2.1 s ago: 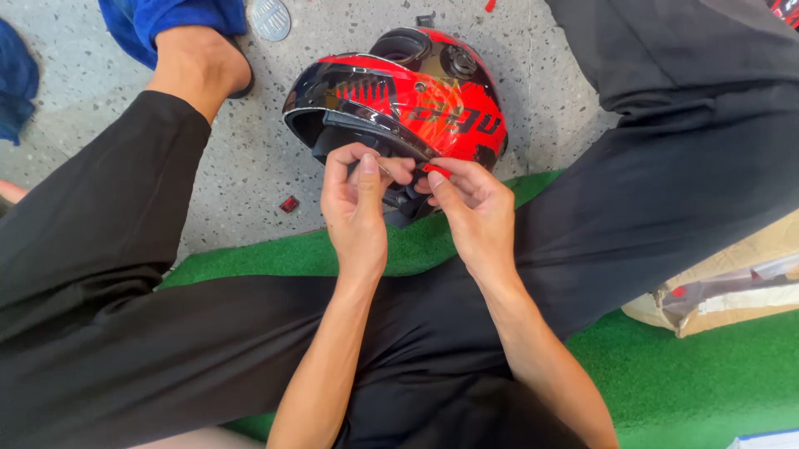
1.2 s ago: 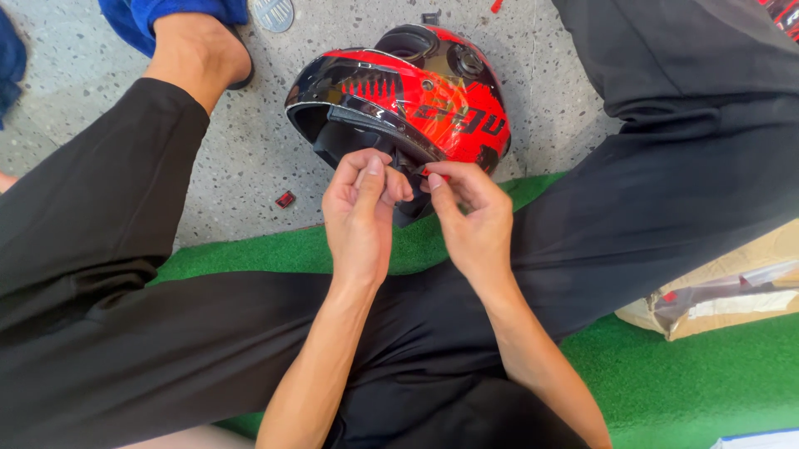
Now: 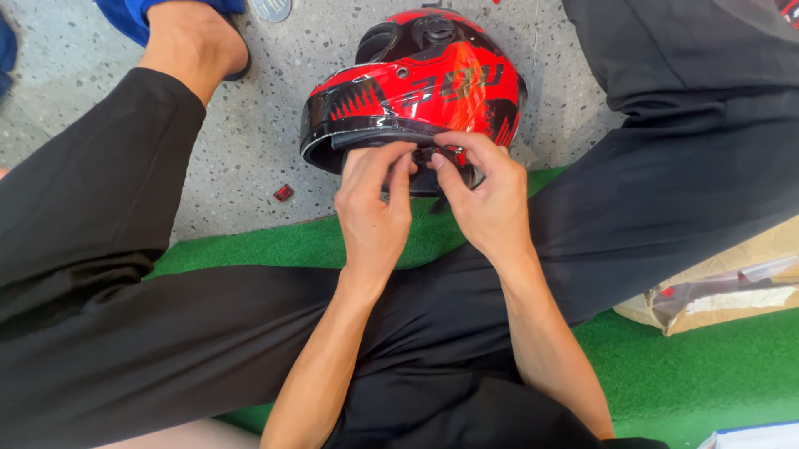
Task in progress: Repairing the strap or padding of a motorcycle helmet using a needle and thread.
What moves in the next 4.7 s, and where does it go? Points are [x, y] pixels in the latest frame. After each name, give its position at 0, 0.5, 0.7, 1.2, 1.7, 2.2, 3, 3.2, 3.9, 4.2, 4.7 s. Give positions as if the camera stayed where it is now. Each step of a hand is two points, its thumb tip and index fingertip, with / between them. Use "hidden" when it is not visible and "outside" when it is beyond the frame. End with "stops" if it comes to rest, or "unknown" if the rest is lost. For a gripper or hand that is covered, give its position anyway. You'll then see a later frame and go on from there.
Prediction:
red and black helmet with chin strap: [416, 92] [413, 89] [412, 90] [412, 91] [407, 91] [400, 91] [381, 102] [379, 104] [371, 98] [377, 103] [365, 101]
sewing needle with thread: hidden [425, 154] [426, 155] [423, 155] [423, 152] [428, 152] [421, 150] [421, 147] [408, 147] [415, 146] [426, 145]
left hand: [403, 157]/[406, 144] [417, 171]/[416, 156] [417, 172]/[416, 155] [418, 170]/[413, 158] [421, 167]/[413, 157] [416, 157]/[410, 156] [410, 161]/[412, 164] [408, 164]/[410, 165] [398, 165]/[400, 153] [409, 157]/[414, 155] [419, 157]/[431, 153]
right hand: [438, 160]/[442, 137] [437, 160]/[441, 138] [438, 159]/[444, 138] [440, 158]/[445, 140] [437, 161]/[444, 143] [429, 166]/[439, 149] [417, 179]/[425, 160] [429, 159]/[426, 150] [417, 158]/[415, 139] [427, 140]/[426, 137] [434, 143]/[434, 142]

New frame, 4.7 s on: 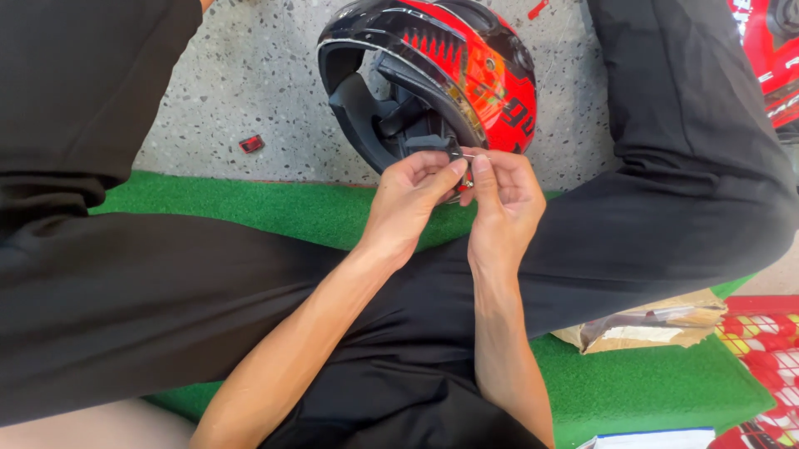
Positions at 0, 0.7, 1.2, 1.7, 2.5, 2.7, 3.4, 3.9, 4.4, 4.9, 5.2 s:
red and black helmet with chin strap: [427, 82] [423, 82] [424, 81] [426, 83] [424, 88] [423, 88] [429, 90] [433, 96] [435, 97] [437, 96] [439, 91]
sewing needle with thread: [469, 156] [477, 159] [479, 155] [475, 156] [483, 149] [486, 146] [474, 159] [480, 154] [496, 153] [495, 153] [489, 152]
right hand: [479, 158]/[478, 157] [495, 160]/[493, 160] [491, 153]/[495, 153] [483, 154]/[487, 144] [485, 154]/[501, 141] [485, 153]/[494, 140] [480, 167]/[486, 160] [485, 168]/[492, 157] [495, 161]/[509, 149] [492, 158]/[506, 149] [491, 159]/[502, 153]

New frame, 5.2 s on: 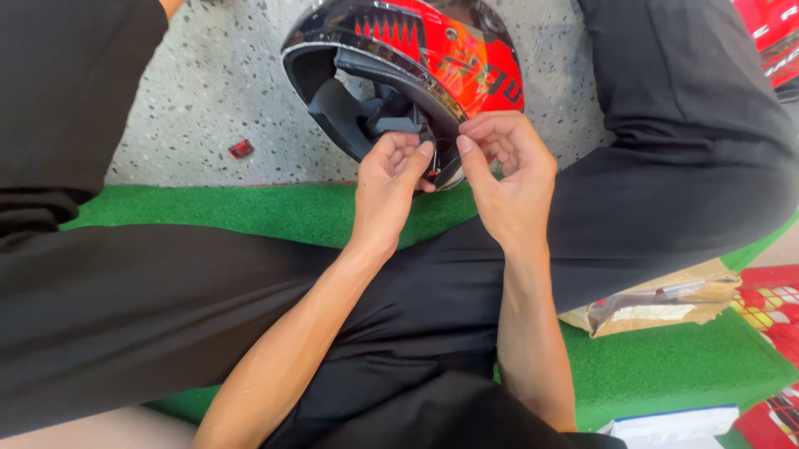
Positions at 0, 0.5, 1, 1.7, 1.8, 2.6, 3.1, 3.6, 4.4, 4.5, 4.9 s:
red and black helmet with chin strap: [404, 75] [407, 91] [397, 113] hidden hidden [434, 175] [458, 224] [417, 215] [421, 227] [423, 229] [431, 228]
sewing needle with thread: [461, 132] [461, 148] [488, 141] hidden hidden hidden hidden hidden hidden hidden hidden
left hand: [428, 145]/[428, 143] [432, 145]/[441, 154] [340, 326]/[333, 307] [148, 198]/[143, 185] [134, 199]/[129, 187] [418, 50]/[420, 29] [349, 39]/[345, 39] [409, 80]/[379, 35] [405, 85]/[395, 36] [400, 78]/[384, 39] outside
right hand: [463, 140]/[474, 132] [474, 142]/[485, 135] [513, 133]/[524, 131] [491, 98]/[498, 92] [495, 92]/[501, 86] [397, 239]/[402, 237] [417, 261]/[434, 253] [366, 275]/[373, 265] [385, 252]/[393, 251] [389, 253]/[396, 253] [416, 246]/[425, 246]

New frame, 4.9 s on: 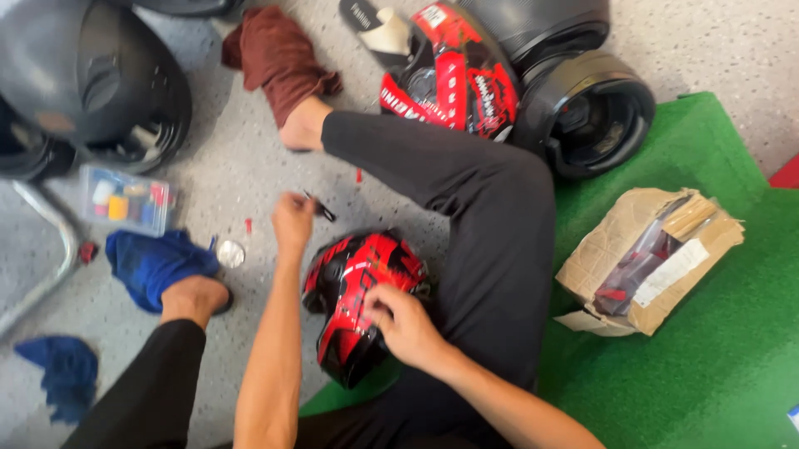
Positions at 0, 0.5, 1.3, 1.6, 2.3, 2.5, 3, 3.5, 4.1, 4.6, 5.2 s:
red and black helmet with chin strap: [365, 299] [358, 244] [349, 255] [352, 256] [352, 252] [344, 254] [355, 267] [360, 267] [354, 260] [349, 275] [349, 275]
sewing needle with thread: hidden hidden hidden hidden hidden hidden hidden hidden hidden [336, 205] [196, 384]
black thread snips: [320, 208] [326, 216] [342, 235] [344, 235] [354, 233] hidden hidden hidden hidden hidden [121, 379]
metal floor fan: [40, 256] [40, 256] [40, 256] [40, 256] [40, 256] [40, 256] [40, 256] outside outside outside outside
left hand: [313, 199]/[301, 204] [288, 250]/[297, 241] [338, 248]/[337, 227] [343, 248]/[343, 229] [351, 243]/[349, 227] [345, 246]/[347, 232] outside [60, 231]/[37, 241] [43, 272]/[28, 283] outside [179, 385]/[219, 362]
right hand: [366, 315]/[369, 311] [375, 215]/[375, 214] [361, 207]/[362, 206] [361, 205]/[363, 204] [357, 207]/[356, 206] [353, 208]/[350, 203] [329, 238]/[330, 238] [338, 227]/[336, 224] [322, 213]/[322, 213] [342, 190]/[341, 192] [213, 362]/[196, 352]

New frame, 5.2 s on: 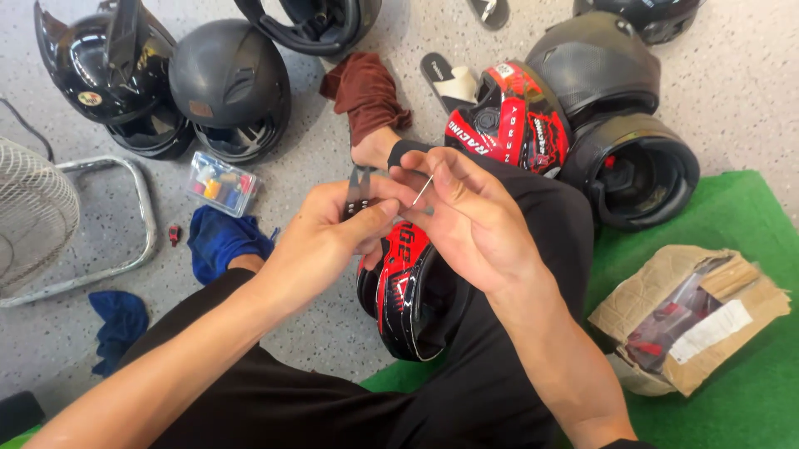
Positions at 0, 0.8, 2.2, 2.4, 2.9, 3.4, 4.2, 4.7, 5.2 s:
sewing needle with thread: [423, 190] [324, 173] [348, 156] [349, 153] [424, 143] hidden hidden hidden hidden
black thread snips: [357, 196] [280, 182] [292, 175] [283, 166] [286, 159] [312, 205] [326, 230] stops
left hand: [393, 207]/[413, 206] [324, 205]/[329, 209] [334, 185]/[334, 187] [331, 177]/[333, 181] [331, 165]/[329, 172] [296, 181]/[288, 186] [298, 231]/[291, 229] [223, 218]/[213, 215] [295, 235]/[277, 212]
right hand: [448, 167]/[430, 168] [330, 171]/[332, 164] [350, 153]/[360, 144] [346, 162]/[355, 151] [421, 140]/[426, 137] [551, 343]/[555, 334] [563, 307]/[556, 306] unknown

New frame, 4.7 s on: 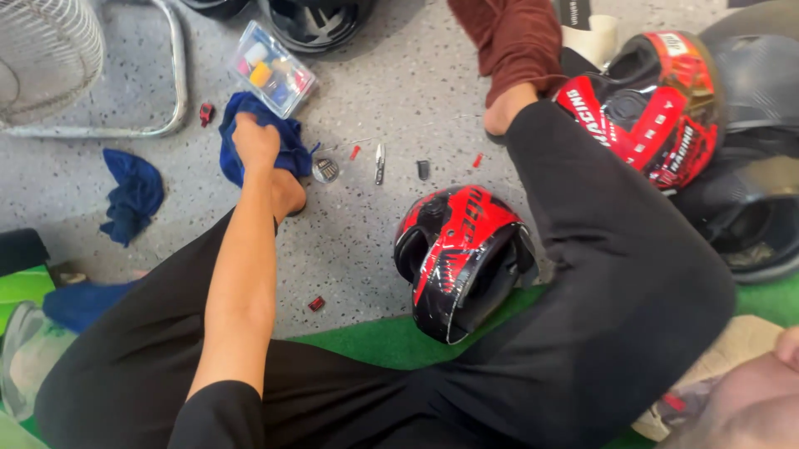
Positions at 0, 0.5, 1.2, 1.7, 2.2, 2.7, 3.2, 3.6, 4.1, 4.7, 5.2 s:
round clear needle case: [326, 170] [336, 145] [410, 151] [298, 280] [252, 164] [245, 150] [239, 167] [368, 99] [374, 95] [366, 93] [369, 100]
left hand: [266, 126]/[256, 118] [339, 166]/[327, 136] [418, 173]/[411, 97] [346, 266]/[365, 114] [283, 95]/[371, 130] [275, 100]/[375, 127] [302, 85]/[402, 89] [382, 45]/[488, 65] [390, 47]/[483, 76] [382, 58]/[476, 95] [389, 57]/[470, 98]

